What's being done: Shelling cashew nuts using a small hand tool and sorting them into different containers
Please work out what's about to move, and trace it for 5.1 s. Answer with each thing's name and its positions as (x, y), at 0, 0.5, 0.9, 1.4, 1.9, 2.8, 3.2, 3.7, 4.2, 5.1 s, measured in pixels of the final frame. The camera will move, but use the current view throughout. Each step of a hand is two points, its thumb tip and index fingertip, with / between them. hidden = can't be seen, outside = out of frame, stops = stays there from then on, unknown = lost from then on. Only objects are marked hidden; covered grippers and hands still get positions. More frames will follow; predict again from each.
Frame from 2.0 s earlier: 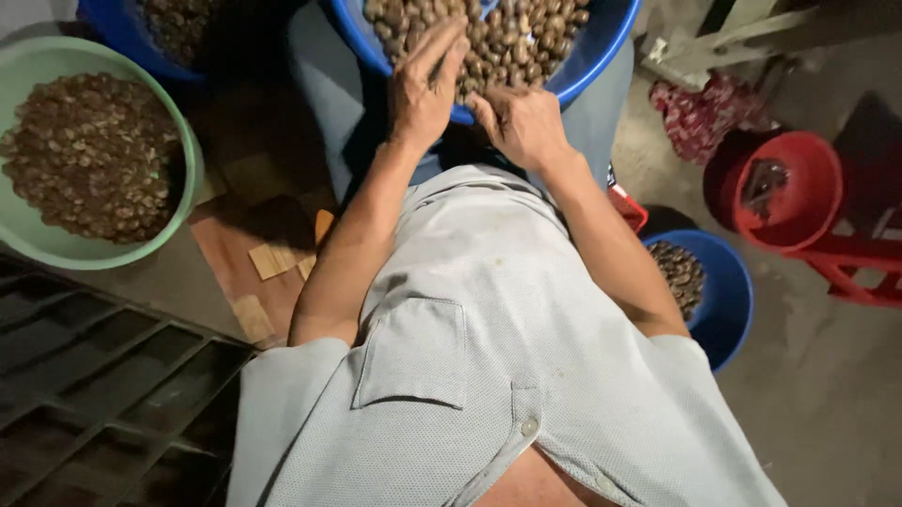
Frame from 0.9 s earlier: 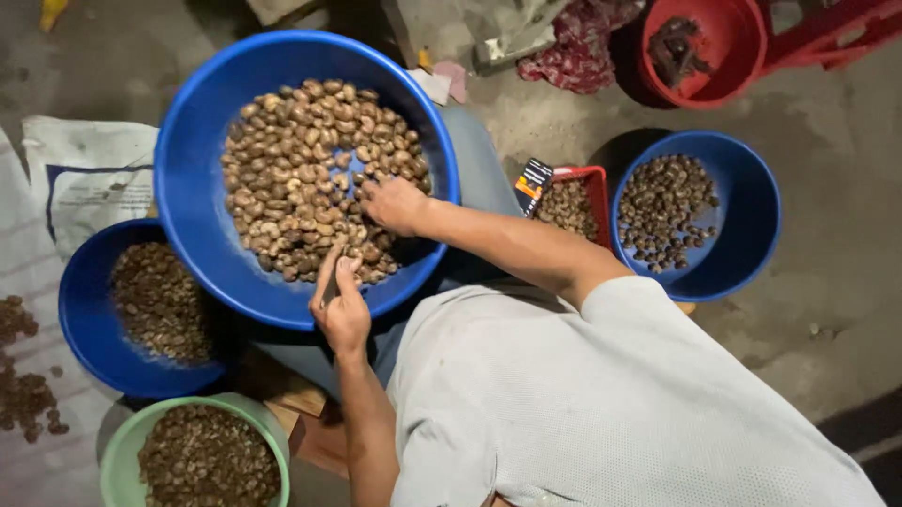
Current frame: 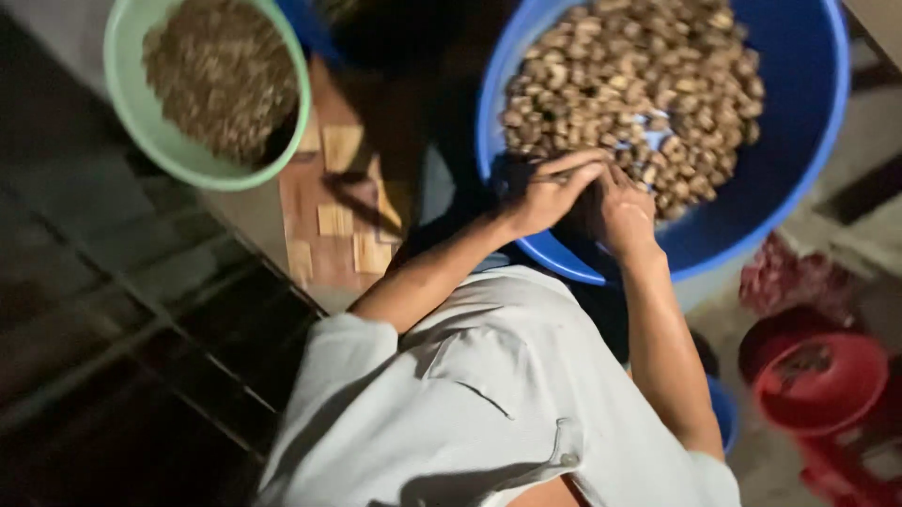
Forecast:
small flat metal blade: (554, 176) (563, 171) (562, 181) (566, 188) (566, 188) (575, 197) (578, 193) (573, 194) (598, 189) (582, 184)
brown cashew nut: hidden (606, 182) (616, 195) (622, 195) (624, 194) (637, 195) (632, 200) (628, 198) (740, 337) hidden
left hand: (600, 164)/(607, 151) (599, 171)/(610, 167) (604, 188)/(621, 185) (606, 193)/(621, 185) (607, 190)/(622, 182) (616, 200)/(631, 193) (618, 199)/(633, 190) (612, 195)/(623, 192) (624, 196)/(624, 183) (611, 186)/(619, 182)
right hand: (607, 189)/(595, 166) (607, 181)/(611, 172) (607, 203)/(609, 180) (615, 209)/(621, 193) (621, 207)/(626, 197) (629, 206)/(631, 193) (618, 205)/(629, 200) (619, 204)/(628, 205) (737, 326)/(749, 334) (645, 180)/(653, 174)

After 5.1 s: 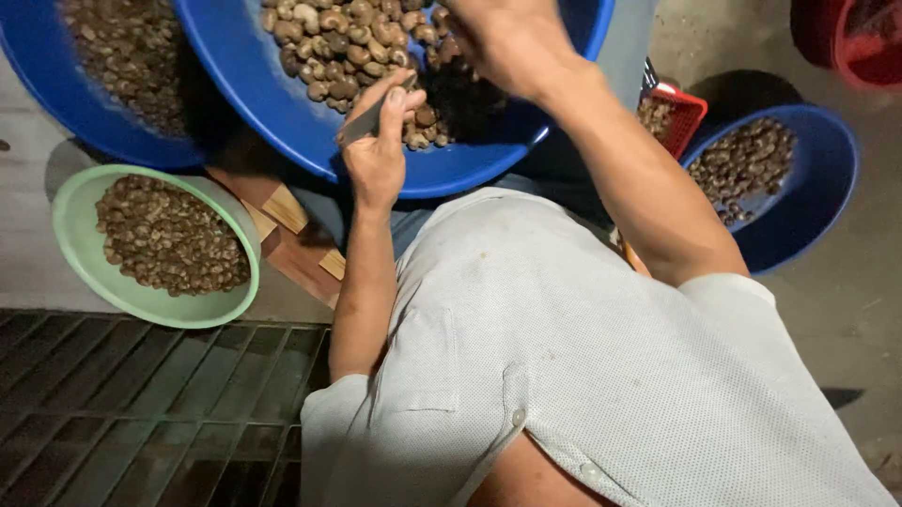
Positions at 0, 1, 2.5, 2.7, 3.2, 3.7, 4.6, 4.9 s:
left hand: (391, 95)/(405, 77) (405, 111)/(418, 84) stops
right hand: (453, 33)/(452, 21) (438, 87)/(432, 68) (436, 106)/(432, 80) (434, 104)/(432, 79) (435, 101)/(438, 86) (438, 101)/(441, 82) (431, 93)/(443, 85) (436, 83)/(439, 69)

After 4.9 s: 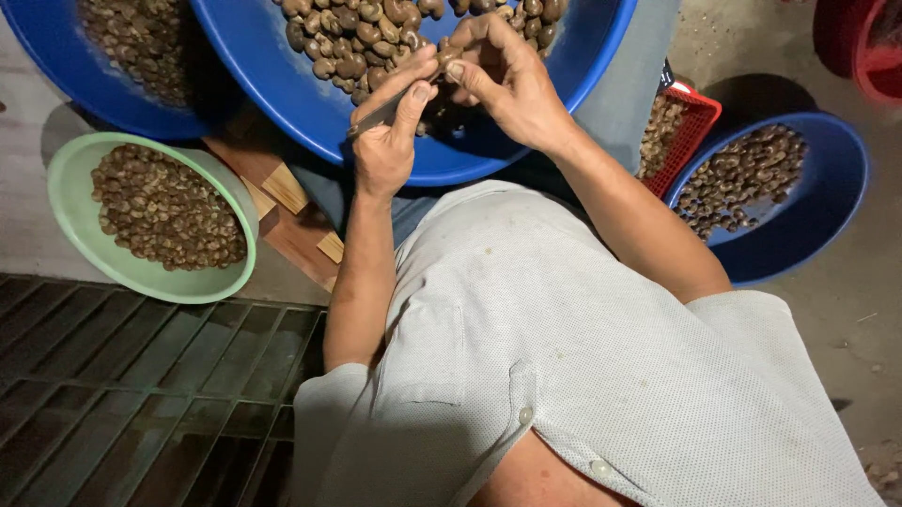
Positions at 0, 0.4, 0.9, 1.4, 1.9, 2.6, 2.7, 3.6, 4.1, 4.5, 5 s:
left hand: (421, 90)/(435, 67) (426, 94)/(440, 71) (433, 95)/(446, 77) (438, 95)/(451, 77) (435, 94)/(452, 78) (435, 92)/(449, 74) (435, 92)/(450, 76) (438, 97)/(453, 78) (428, 90)/(438, 68) (429, 91)/(440, 71) (437, 94)/(448, 73)
right hand: (452, 64)/(457, 49) (456, 64)/(462, 49) (461, 71)/(456, 43) (457, 60)/(464, 48) (458, 62)/(458, 45) (459, 65)/(459, 49) (460, 68)/(460, 51) (466, 71)/(455, 50) (472, 77)/(463, 54) (467, 81)/(469, 58) (462, 82)/(460, 57)

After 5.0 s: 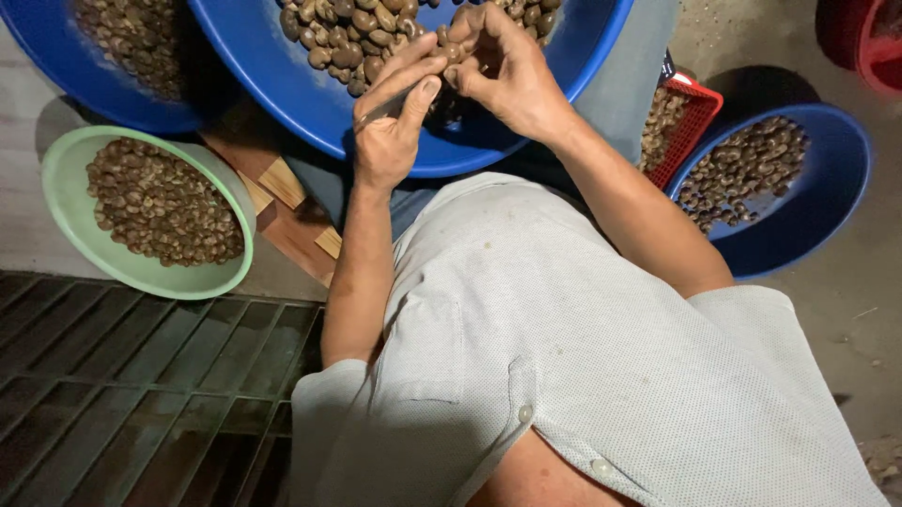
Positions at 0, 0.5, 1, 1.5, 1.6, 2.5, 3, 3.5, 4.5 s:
small flat metal blade: (390, 107) (391, 107) (384, 99) (395, 89) (390, 87) (364, 93) (362, 97) (376, 91) (368, 96)
brown cashew nut: (452, 54) (456, 57) (580, 24) hidden hidden hidden hidden hidden hidden
left hand: (431, 80)/(443, 58) (432, 79)/(444, 59) (418, 77)/(429, 55) (428, 71)/(434, 49) (422, 69)/(428, 49) (388, 72)/(404, 55) (396, 63)/(407, 51) (407, 64)/(416, 50) (404, 68)/(414, 50)
right hand: (457, 68)/(455, 42) (449, 69)/(457, 51) (554, 39)/(579, 16) (780, 147)/(827, 156) (769, 133)/(816, 141) outside (440, 45)/(437, 18) (431, 59)/(427, 20) (439, 61)/(426, 22)

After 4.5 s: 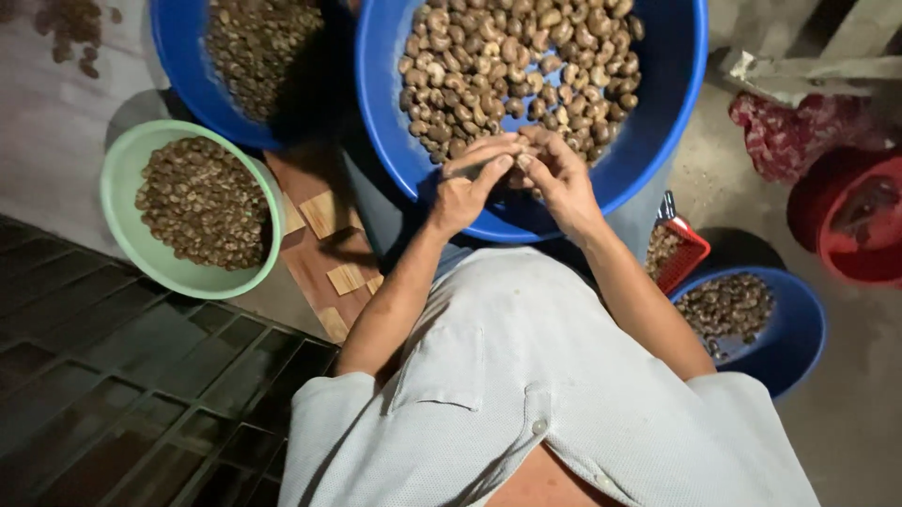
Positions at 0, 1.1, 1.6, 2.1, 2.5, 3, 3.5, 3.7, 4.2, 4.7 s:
brown cashew nut: (523, 151) (522, 152) (515, 161) (519, 153) (523, 156) (717, 217) hidden hidden hidden hidden
right hand: (526, 159)/(523, 131) (524, 157)/(524, 131) (518, 158)/(512, 133) (525, 156)/(508, 140) (523, 156)/(512, 144) (743, 198)/(733, 198) (760, 258)/(793, 268) (716, 164)/(727, 143) (558, 83)/(555, 57) (530, 114)/(537, 80)

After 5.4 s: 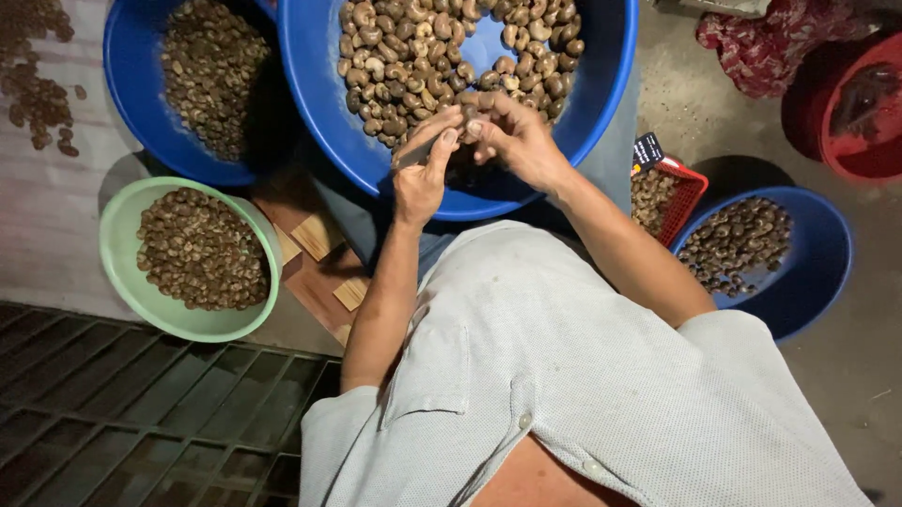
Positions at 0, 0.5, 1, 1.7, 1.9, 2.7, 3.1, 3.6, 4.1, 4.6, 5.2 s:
small flat metal blade: (420, 151) (416, 151) (420, 153) (425, 157) (425, 159) (423, 157) (423, 157) (430, 150) (400, 159) (377, 164) (373, 175)
brown cashew nut: (469, 114) (469, 120) (472, 124) (475, 128) (473, 128) (475, 134) (477, 130) (685, 124) hidden hidden hidden
left hand: (448, 133)/(460, 122) (446, 133)/(457, 118) (444, 133)/(457, 122) (454, 139)/(463, 125) (455, 140)/(466, 129) (455, 137)/(466, 126) (455, 135)/(467, 125) (458, 133)/(461, 122) (424, 136)/(437, 126) (388, 137)/(388, 122) (375, 144)/(371, 129)
right hand: (474, 125)/(464, 107) (471, 133)/(461, 113) (475, 130)/(465, 108) (476, 136)/(470, 118) (472, 140)/(464, 120) (475, 137)/(467, 112) (477, 141)/(466, 112) (660, 127)/(681, 107) (765, 202)/(805, 207) (479, 92)/(460, 69) (441, 127)/(434, 93)

